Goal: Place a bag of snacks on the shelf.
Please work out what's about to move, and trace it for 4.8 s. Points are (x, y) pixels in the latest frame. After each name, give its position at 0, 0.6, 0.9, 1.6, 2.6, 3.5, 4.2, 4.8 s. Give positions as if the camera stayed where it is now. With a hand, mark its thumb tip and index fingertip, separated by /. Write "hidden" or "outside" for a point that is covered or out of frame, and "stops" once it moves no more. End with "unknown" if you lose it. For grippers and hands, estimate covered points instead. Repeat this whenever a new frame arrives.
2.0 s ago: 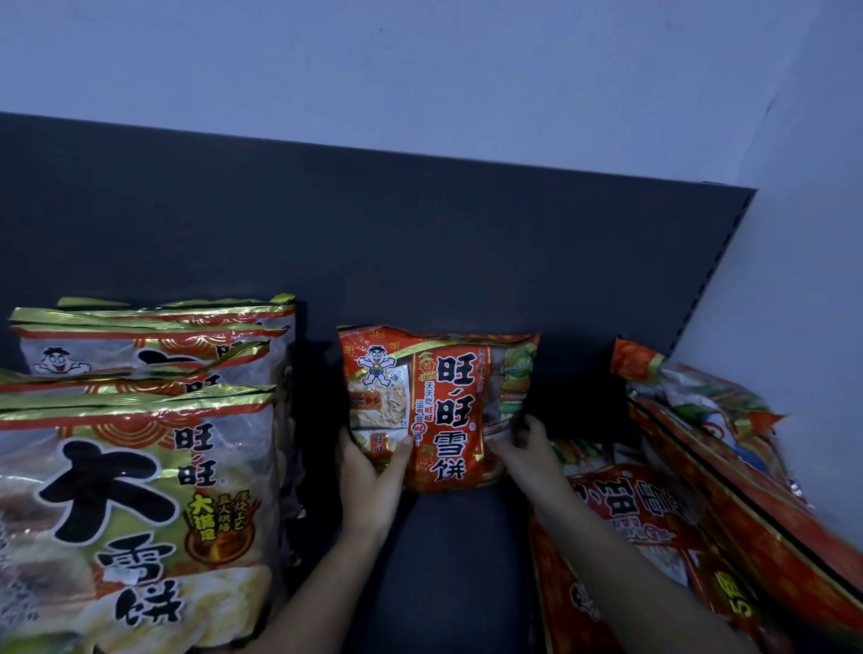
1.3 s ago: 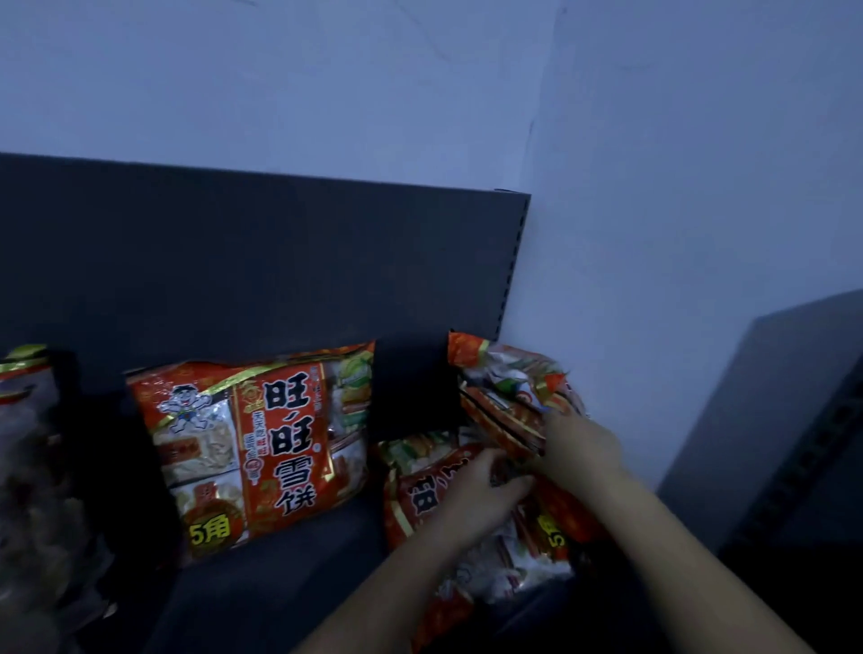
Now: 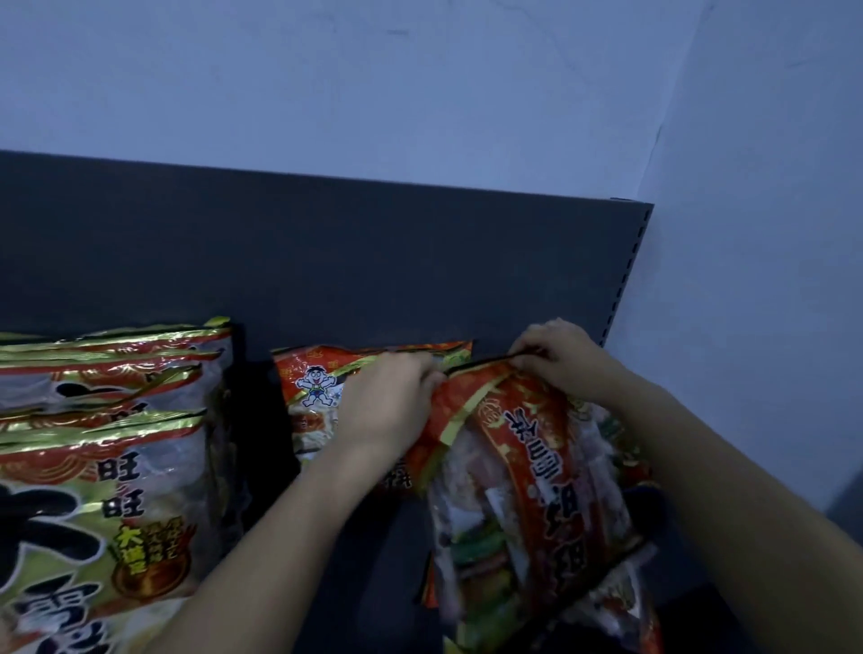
red rice cracker bag: (526, 499) (417, 335) (445, 316) (409, 364) (362, 461) (382, 472) (364, 471) (344, 462)
left hand: (441, 355)/(440, 360) (377, 359)/(291, 328) (373, 392)/(347, 384) (309, 276)/(314, 276) (448, 501)/(409, 409) (354, 459)/(306, 437) (330, 456)/(294, 440) (551, 488)/(546, 439)
right hand: (510, 354)/(505, 354) (498, 259)/(488, 270) (553, 303)/(545, 314) (497, 363)/(555, 339) (448, 456)/(451, 450) (426, 498)/(442, 432) (399, 479)/(412, 439) (590, 445)/(616, 404)

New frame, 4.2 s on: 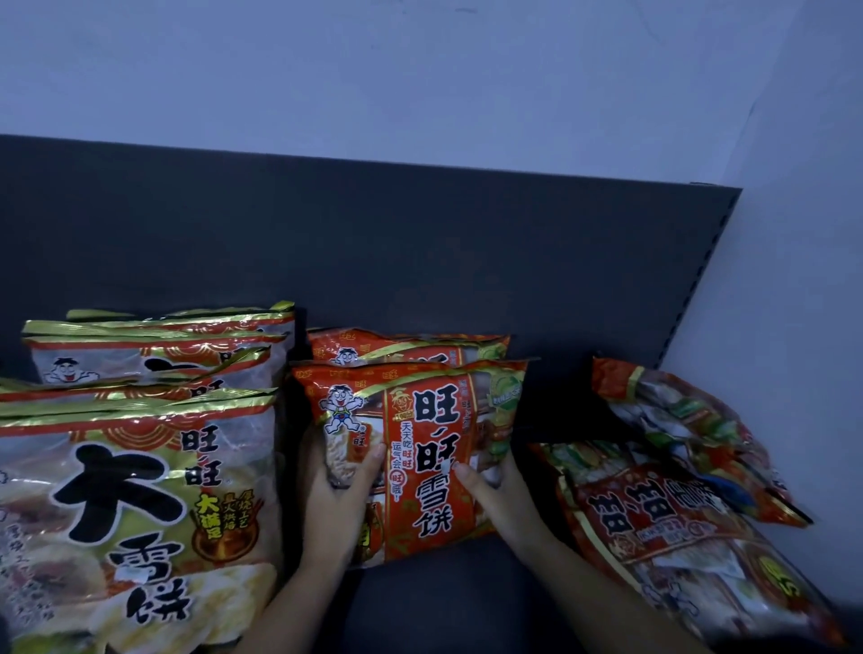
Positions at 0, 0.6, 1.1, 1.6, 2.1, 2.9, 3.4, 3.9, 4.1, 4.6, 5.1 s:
red rice cracker bag: (415, 458) (399, 449) stops
red rice cracker bag: (694, 434) (694, 434) (716, 418) (722, 345) (704, 309) (620, 352) (654, 342) (612, 373) stops
red rice cracker bag: (674, 539) (674, 539) (674, 539) (674, 539) (674, 539) (674, 539) (674, 539) (626, 554) (632, 555) (662, 540) (661, 481)
left hand: (384, 442)/(348, 424) (613, 492)/(607, 440) (647, 449)/(605, 390) (747, 456)/(650, 362) (571, 293)/(588, 309) (531, 302)/(521, 310) (610, 387)/(626, 360) (570, 550)/(546, 561) (615, 567)/(583, 528) (623, 446)/(655, 434) (604, 392)/(584, 397)
right hand: (450, 470)/(463, 430) (654, 449)/(685, 408) (624, 421)/(623, 402) (714, 264)/(735, 254) (750, 229)/(759, 228) (645, 333)/(663, 306) (641, 457)/(637, 446) (641, 484)/(677, 505) (655, 495)/(701, 516) (670, 401)/(651, 357) (706, 398)/(693, 374)

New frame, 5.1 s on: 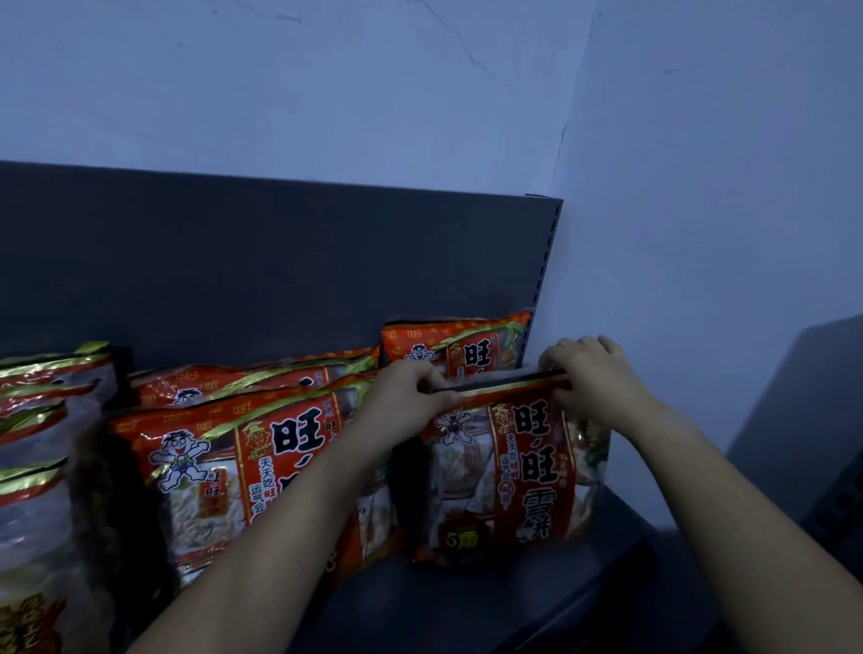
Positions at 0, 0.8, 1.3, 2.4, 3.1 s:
red rice cracker bag: (510, 469) (474, 406) (474, 387) (474, 396) (453, 411)
left hand: (464, 393)/(446, 401) (416, 340)/(410, 350) (416, 327)/(410, 340) (412, 358)/(401, 334) (335, 529)/(311, 428)
right hand: (550, 383)/(540, 364) (499, 313)/(490, 312) (498, 313)/(492, 316) (475, 367)/(496, 334) (367, 374)/(369, 352)

